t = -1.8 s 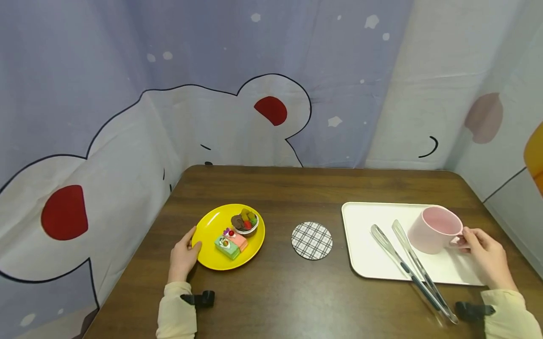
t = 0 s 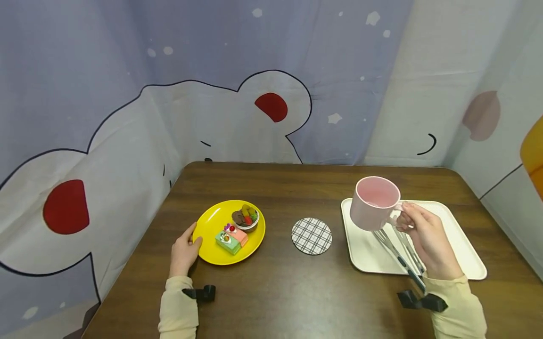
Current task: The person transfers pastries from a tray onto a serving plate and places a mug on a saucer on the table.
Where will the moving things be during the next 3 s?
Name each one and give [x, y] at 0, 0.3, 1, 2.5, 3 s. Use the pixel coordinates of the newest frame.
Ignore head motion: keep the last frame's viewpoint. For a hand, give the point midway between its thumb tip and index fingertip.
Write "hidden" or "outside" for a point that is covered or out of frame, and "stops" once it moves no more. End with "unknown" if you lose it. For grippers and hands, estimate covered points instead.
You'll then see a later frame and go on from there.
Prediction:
pink mug: [374, 203] [354, 204] [323, 212] [315, 221] [315, 221]
right hand: [399, 210] [375, 210] [343, 215] [333, 227] [328, 226]

